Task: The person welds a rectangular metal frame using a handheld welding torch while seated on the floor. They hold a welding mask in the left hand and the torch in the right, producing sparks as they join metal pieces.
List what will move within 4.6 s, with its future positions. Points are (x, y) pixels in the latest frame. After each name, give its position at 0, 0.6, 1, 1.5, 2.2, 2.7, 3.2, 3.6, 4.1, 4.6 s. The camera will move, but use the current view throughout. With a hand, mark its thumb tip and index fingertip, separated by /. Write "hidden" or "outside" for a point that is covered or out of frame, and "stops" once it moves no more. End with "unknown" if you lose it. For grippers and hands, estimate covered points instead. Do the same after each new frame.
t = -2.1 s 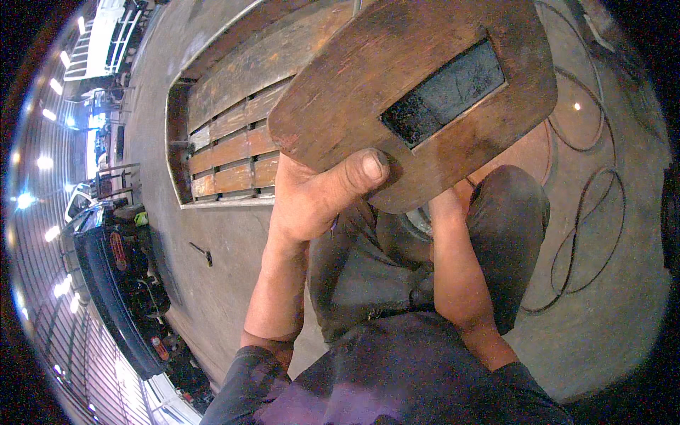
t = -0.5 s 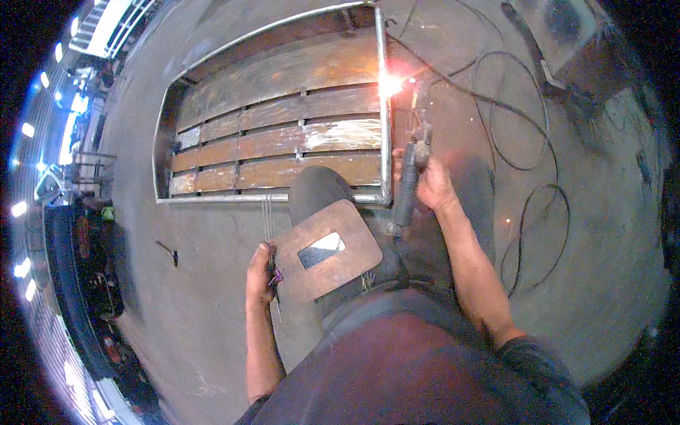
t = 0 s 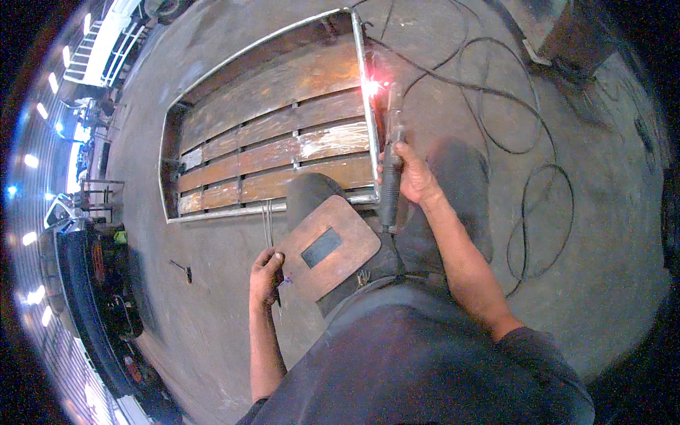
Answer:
welding torch (electrode holder): (394, 161) (399, 156) (393, 139) (265, 139) (230, 243) (243, 238) (253, 235) (264, 232) (266, 238) (272, 243)
bunch of thin welding rods: (271, 253) (260, 232) (298, 198) (252, 221) (247, 297) (211, 299) (201, 287) (200, 293) (200, 289) (186, 284)
single welding rod: hidden hidden hidden hidden hidden hidden hidden (182, 276) (165, 268) (176, 268)
left hand: (281, 254)/(283, 250) (259, 228)/(254, 211) (295, 185)/(303, 171) (246, 210)/(253, 197) (227, 280)/(228, 272) (200, 296)/(201, 290) (185, 281)/(184, 273) (177, 280)/(175, 268) (173, 276)/(173, 266) (170, 275)/(171, 266)
right hand: (401, 144)/(385, 148) (406, 145)/(393, 146) (389, 149)/(383, 144) (272, 169)/(262, 122) (257, 238)/(226, 222) (263, 248)/(231, 216) (281, 251)/(243, 211) (293, 251)/(256, 209) (295, 256)/(258, 214) (301, 257)/(261, 216)

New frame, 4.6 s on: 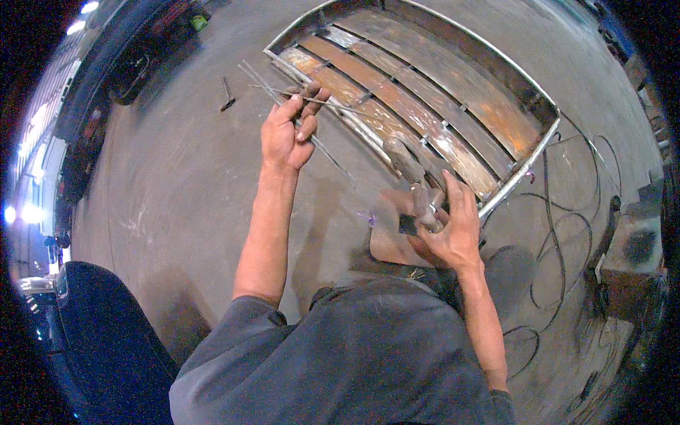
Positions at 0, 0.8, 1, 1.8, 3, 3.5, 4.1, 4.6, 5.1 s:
brown handheld welding shield: (406, 227) (406, 227) (406, 227) (410, 227) (363, 164) (360, 195) (361, 192) (354, 186) (357, 186)
welding torch (electrode holder): (423, 191) (423, 179) (449, 177) (544, 252) (573, 269) (605, 266) (584, 312) (596, 300) (589, 271)
bunch of thin welding rods: (297, 121) (299, 134) (312, 141) (347, 208) (300, 176) (339, 180) (341, 188) (323, 195) (324, 186)
single welding rod: (308, 99) (329, 106) (380, 97) hidden hidden hidden hidden hidden hidden
left hand: (296, 96)/(305, 91) (305, 102)/(312, 91) (331, 128)/(335, 120) (363, 212)/(361, 204) (321, 156)/(319, 155) (343, 193)/(335, 187) (350, 201)/(347, 192) (343, 191)/(340, 190) (343, 183)/(338, 179)
right hand: (424, 222)/(448, 171) (419, 221)/(452, 172) (432, 217)/(474, 176) (553, 239)/(547, 239) (583, 278)/(580, 261) (598, 265)/(611, 262) (575, 315)/(595, 314) (583, 302)/(598, 304) (595, 270)/(595, 267)

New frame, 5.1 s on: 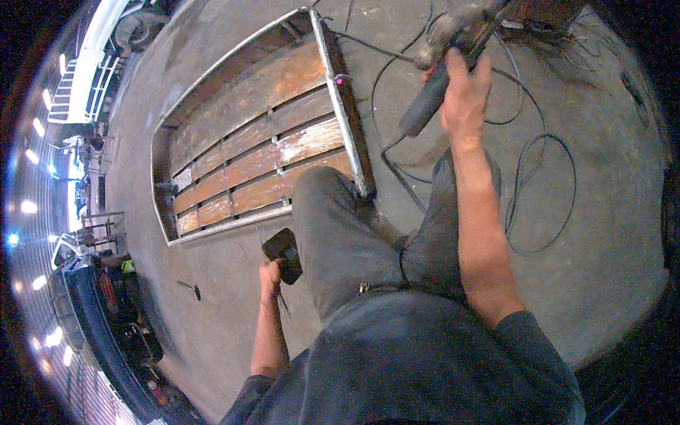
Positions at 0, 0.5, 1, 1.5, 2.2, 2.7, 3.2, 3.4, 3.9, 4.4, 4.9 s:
brown handheld welding shield: (283, 255) (282, 254) (289, 252) (288, 252) (244, 233) (245, 16) (315, 21) (318, 22) (281, 26) (260, 27) (292, 17)
welding torch (electrode holder): (452, 58) (440, 64) (417, 4) (379, 33) (388, 83) (375, 86) (378, 101) (377, 104) (377, 92) (377, 82) (374, 87)
bunch of thin welding rods: (274, 276) (273, 269) (279, 267) (277, 263) (244, 271) (224, 65) (260, 49) (262, 51) (241, 69) (229, 77) (246, 54)
left hand: (279, 261)/(277, 261) (279, 255)/(274, 257) (279, 253)/(277, 255) (282, 256)/(278, 254) (240, 250)/(236, 246) (231, 43)/(234, 43) (293, 37)/(283, 34) (299, 35)/(286, 31) (264, 48)/(259, 46) (253, 50)/(239, 49) (281, 34)/(256, 27)
right hand: (450, 50)/(452, 45) (435, 64)/(440, 58) (410, 4)/outside (372, 46)/(389, 24) (386, 91)/(394, 81) (372, 88)/(383, 80) (368, 78)/(368, 80) (365, 78)/(369, 76) (371, 78)/(371, 76) (373, 78)/(378, 78) (365, 75)/(368, 74)

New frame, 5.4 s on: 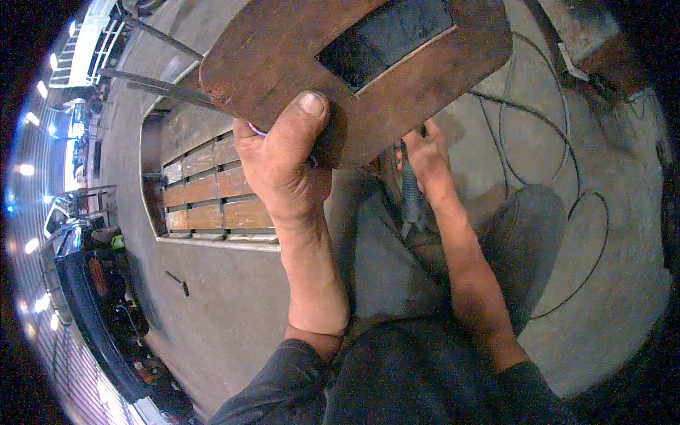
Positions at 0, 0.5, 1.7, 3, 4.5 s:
brown handheld welding shield: (359, 58) (286, 49) (363, 56) (367, 54) (275, 52)
welding torch (electrode holder): (410, 175) (408, 127) (407, 180) (408, 182) (397, 131)
bunch of thin welding rods: (197, 98) (183, 129) (201, 88) (206, 87) (164, 139)
left hand: (300, 92)/(275, 59) (234, 105)/(230, 80) (326, 102)/(291, 50) (326, 96)/(297, 55) (243, 106)/(244, 90)
right hand: (401, 124)/(403, 120) (404, 130)/(397, 119) (401, 120)/(401, 130) (401, 121)/(395, 132) (391, 127)/(398, 114)

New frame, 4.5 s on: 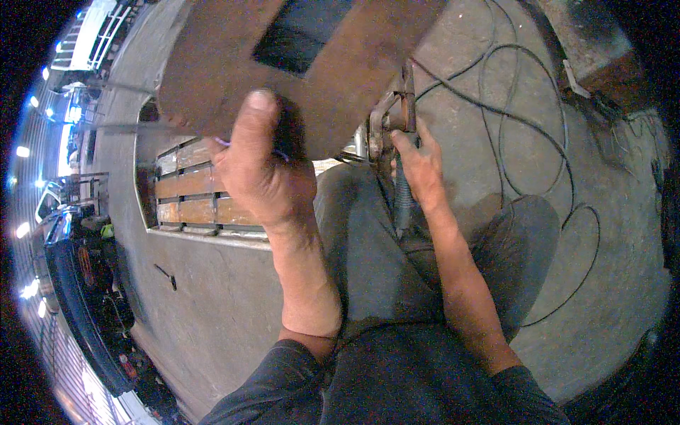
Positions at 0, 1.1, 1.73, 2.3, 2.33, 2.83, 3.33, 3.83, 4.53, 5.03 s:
brown handheld welding shield: (297, 48) (375, 60) (259, 49) (290, 46) (306, 47) (375, 59) (371, 57) (370, 59) (315, 45) (257, 44)
welding torch (electrode holder): (402, 138) (404, 190) (404, 130) (402, 131) (403, 133) (404, 191) (404, 190) (405, 190) (407, 139) (401, 129)
bunch of thin welding rods: (170, 130) (213, 88) (184, 147) (160, 130) (166, 122) (211, 86) (210, 85) (211, 87) (176, 123) (185, 145)
left hand: (260, 101)/(260, 85) (332, 101)/(304, 54) (214, 107)/(225, 84) (234, 105)/(241, 85) (243, 105)/(247, 85) (326, 102)/(296, 53) (326, 99)/(299, 52) (325, 97)/(293, 52) (267, 100)/(252, 78) (211, 106)/(222, 86)
right hand: (396, 134)/(402, 121) (388, 151)/(395, 140) (400, 130)/(402, 122) (397, 130)/(399, 119) (397, 129)/(400, 119) (395, 134)/(397, 131) (397, 134)/(400, 122) (403, 129)/(399, 133) (404, 134)/(408, 126) (397, 129)/(402, 119)

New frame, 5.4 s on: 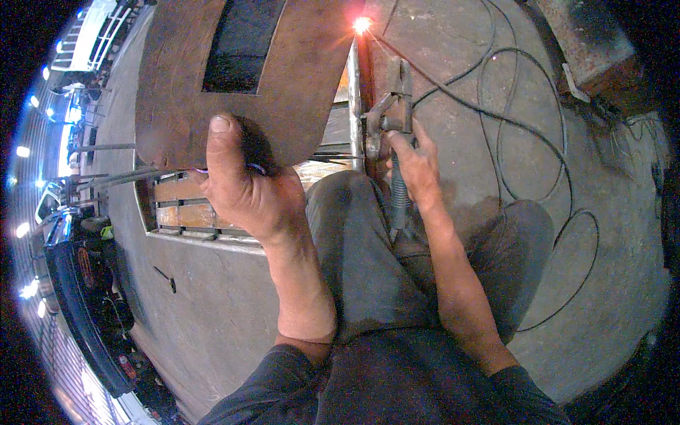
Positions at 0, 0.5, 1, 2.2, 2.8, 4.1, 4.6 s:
brown handheld welding shield: (244, 62) (367, 75) (363, 75) (275, 59) (237, 61) (368, 71) (367, 66)
welding torch (electrode holder): (397, 136) (399, 198) (396, 199) (401, 137) (399, 130) (401, 194) (395, 191)
bunch of thin welding rods: (170, 170) (200, 112) (200, 114) (169, 152) (165, 172) (202, 105) (197, 100)
left hand: (208, 131)/(217, 106) (316, 128)/(277, 76) (319, 125)/(278, 73) (229, 119)/(231, 94) (201, 131)/(213, 102) (317, 117)/(272, 71) (310, 115)/(271, 72)

